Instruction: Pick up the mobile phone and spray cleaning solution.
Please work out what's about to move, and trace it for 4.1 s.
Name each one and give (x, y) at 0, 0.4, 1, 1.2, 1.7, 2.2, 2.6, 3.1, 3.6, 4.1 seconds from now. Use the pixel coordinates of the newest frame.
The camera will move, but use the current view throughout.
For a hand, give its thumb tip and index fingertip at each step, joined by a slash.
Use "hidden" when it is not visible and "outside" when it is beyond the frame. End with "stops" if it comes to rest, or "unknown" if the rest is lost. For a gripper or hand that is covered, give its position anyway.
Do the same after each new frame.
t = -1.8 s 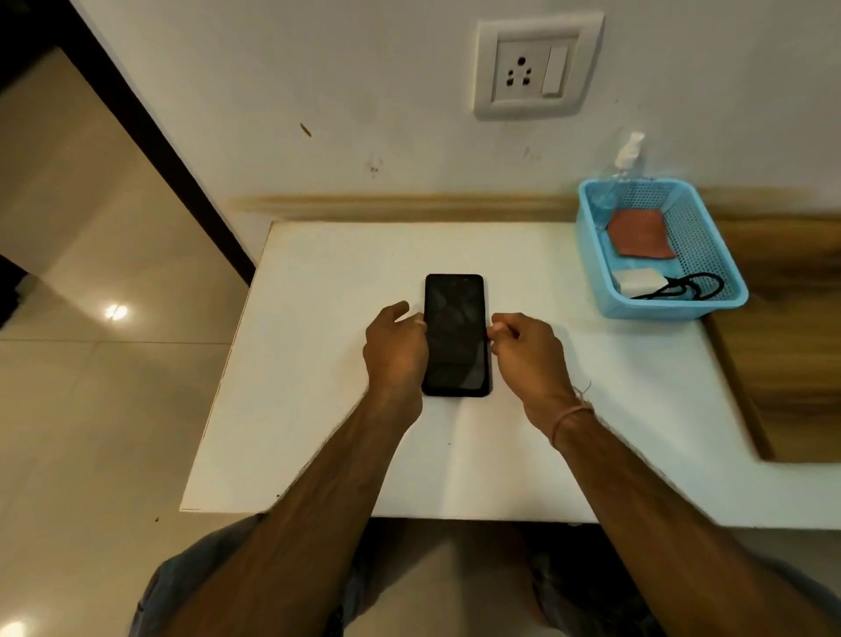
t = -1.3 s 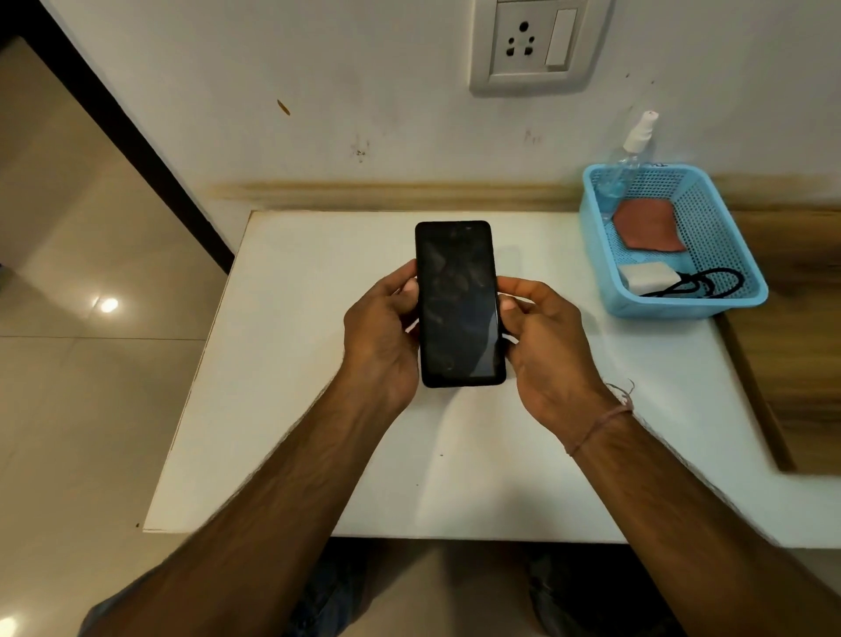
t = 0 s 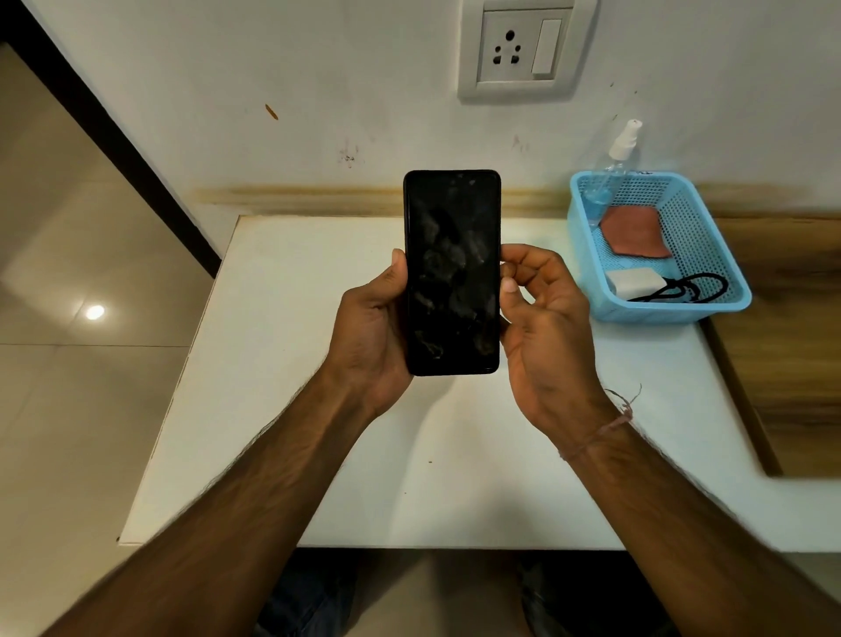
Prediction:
black smartphone: (452, 272) (445, 278) (437, 275) (430, 274) (422, 277) (432, 282) stops
clear spray bottle: (608, 173) (608, 173) (616, 164) (603, 154) (480, 287) (499, 329) (521, 293) (486, 297) (494, 297) (495, 301)
left hand: (401, 257)/(446, 256) (396, 257)/(447, 256) (389, 253)/(438, 256) (383, 251)/(431, 254) (375, 255)/(439, 262) (393, 266)/(432, 290) (383, 259)/(433, 269) stops
right hand: (503, 281)/(495, 254) (563, 210)/(576, 204) (605, 164)/(640, 149) (591, 167)/(618, 140) (491, 274)/(460, 230) (534, 292)/(427, 262) (496, 265)/(533, 184) (463, 281)/(487, 198) (473, 274)/(504, 201) (467, 281)/(496, 218)

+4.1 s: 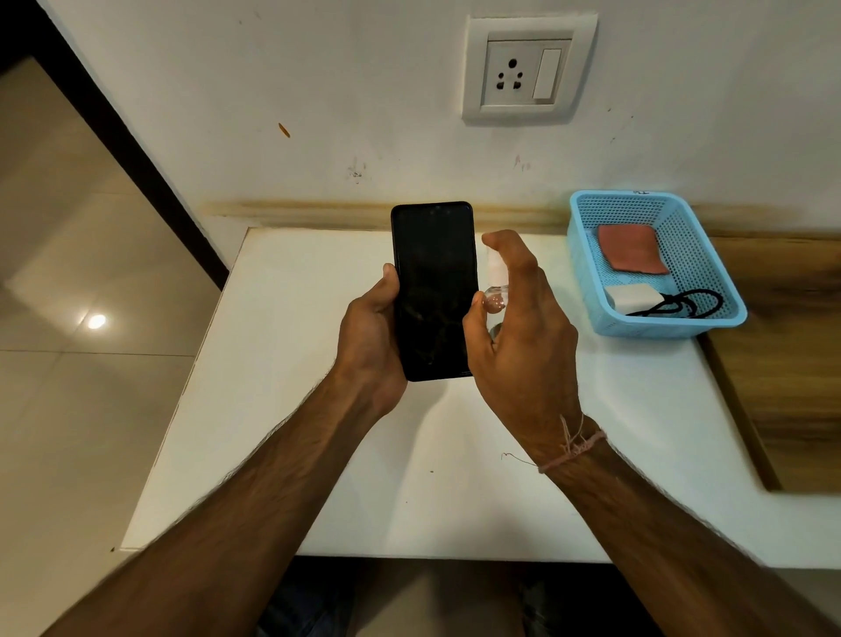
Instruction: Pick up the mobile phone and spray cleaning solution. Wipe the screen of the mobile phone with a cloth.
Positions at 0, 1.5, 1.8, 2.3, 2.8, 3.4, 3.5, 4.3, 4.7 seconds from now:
clear spray bottle: (497, 313) (552, 282) (542, 204) (532, 214) (538, 209) stops
orange-red cleaning cloth: (632, 248) (632, 248) (632, 248) (632, 248) (617, 246) (635, 219) (643, 203) (519, 268) (520, 270)
right hand: (470, 293)/(498, 233) (521, 277)/(547, 249) (514, 193)/(543, 176) (504, 210)/(537, 184) (607, 254)/(615, 251) (623, 202)/(632, 210) (656, 176)/(653, 181) (528, 276)/(522, 261) (514, 286)/(521, 257)

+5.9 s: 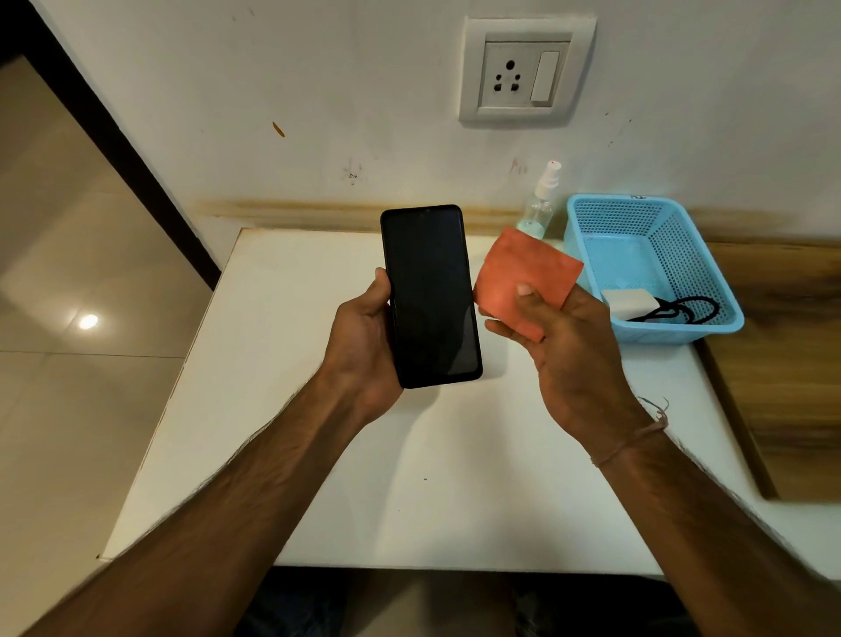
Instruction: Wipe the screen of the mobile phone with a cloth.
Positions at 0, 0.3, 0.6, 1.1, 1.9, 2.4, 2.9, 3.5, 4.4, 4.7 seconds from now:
orange-red cleaning cloth: (527, 282) (527, 284) (534, 280) (418, 327) (470, 334) (468, 342) (455, 268) (445, 380) (465, 292) (435, 393)
left hand: (382, 274)/(430, 275) (382, 272)/(431, 271) (383, 273)/(438, 275) (381, 267)/(444, 277) (380, 265)/(446, 271) (374, 268)/(443, 274) (380, 262)/(439, 265) (381, 266)/(449, 273) (382, 261)/(442, 263) (379, 269)/(448, 271)
right hand: (523, 282)/(527, 256) (517, 287)/(522, 255) (530, 275)/(532, 245) (428, 385)/(424, 328) (518, 379)/(458, 308) (522, 402)/(461, 330) (480, 300)/(440, 233) (509, 406)/(426, 348) (497, 331)/(445, 267) (479, 442)/(421, 384)

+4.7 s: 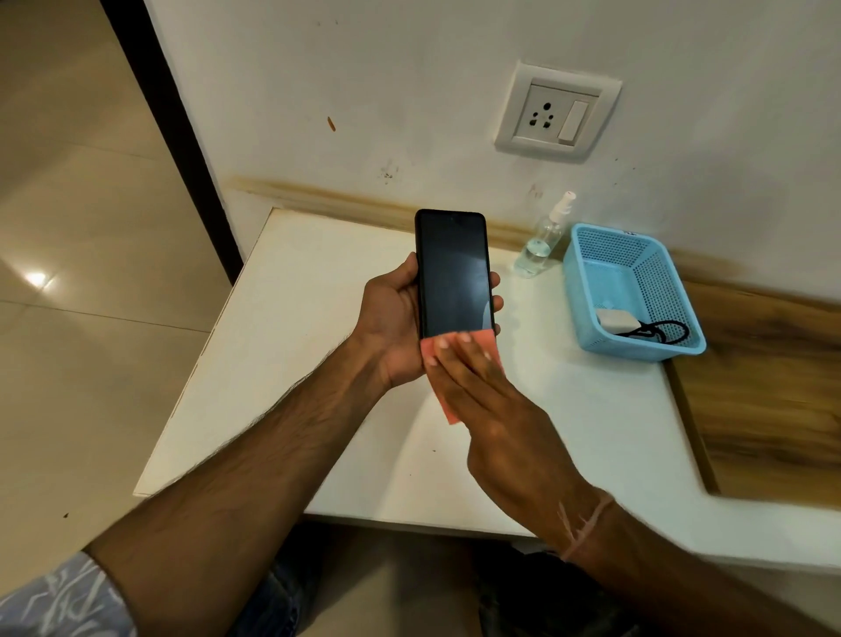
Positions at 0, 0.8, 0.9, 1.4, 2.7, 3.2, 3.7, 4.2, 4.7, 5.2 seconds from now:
orange-red cleaning cloth: (464, 370) (497, 359) (503, 322) (493, 377) (491, 239) (492, 395) (476, 227) (465, 364) (464, 250) (470, 359)
right hand: (489, 420)/(447, 364) (530, 387)/(483, 336) (526, 359)/(490, 303) (527, 410)/(475, 353) (500, 273)/(474, 209) (518, 451)/(471, 379) (471, 255)/(457, 195) (479, 407)/(447, 346) (463, 283)/(441, 224) (475, 389)/(452, 337)

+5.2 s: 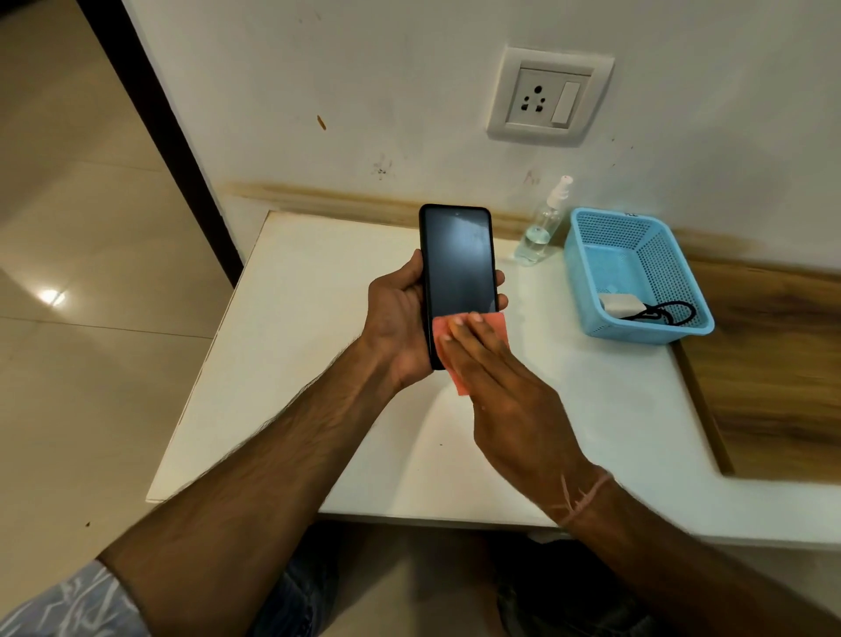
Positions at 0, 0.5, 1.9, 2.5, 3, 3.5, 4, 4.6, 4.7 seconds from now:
orange-red cleaning cloth: (472, 351) (439, 255) (473, 291) (477, 287) (493, 330) (468, 368) (451, 322) (479, 235) (455, 261)
right hand: (478, 381)/(451, 330) (441, 281)/(416, 228) (456, 312)/(452, 262) (465, 311)/(460, 262) (489, 346)/(476, 300) (474, 403)/(448, 350) (456, 369)/(429, 309) (463, 264)/(457, 212) (450, 290)/(434, 238)

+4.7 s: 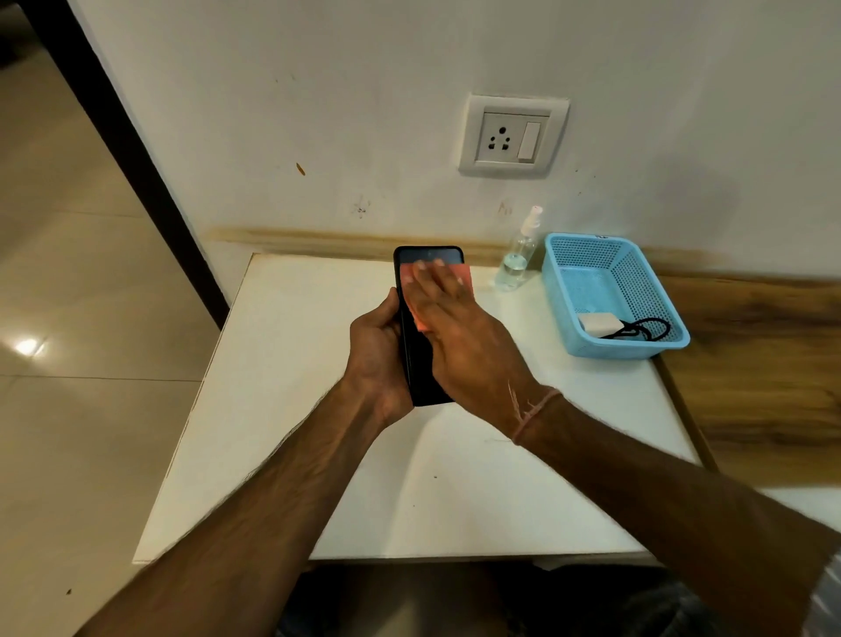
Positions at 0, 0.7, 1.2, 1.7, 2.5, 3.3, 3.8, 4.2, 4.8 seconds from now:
orange-red cleaning cloth: (436, 294) (441, 269) (447, 272) (439, 270) (432, 308) (438, 358) (426, 346) (445, 365) (464, 386)
right hand: (434, 322)/(414, 273) (458, 297)/(428, 239) (456, 302)/(422, 249) (448, 291)/(421, 238) (418, 326)/(410, 275) (420, 368)/(413, 323) (415, 368)/(407, 320) (431, 390)/(425, 339) (495, 429)/(448, 365)

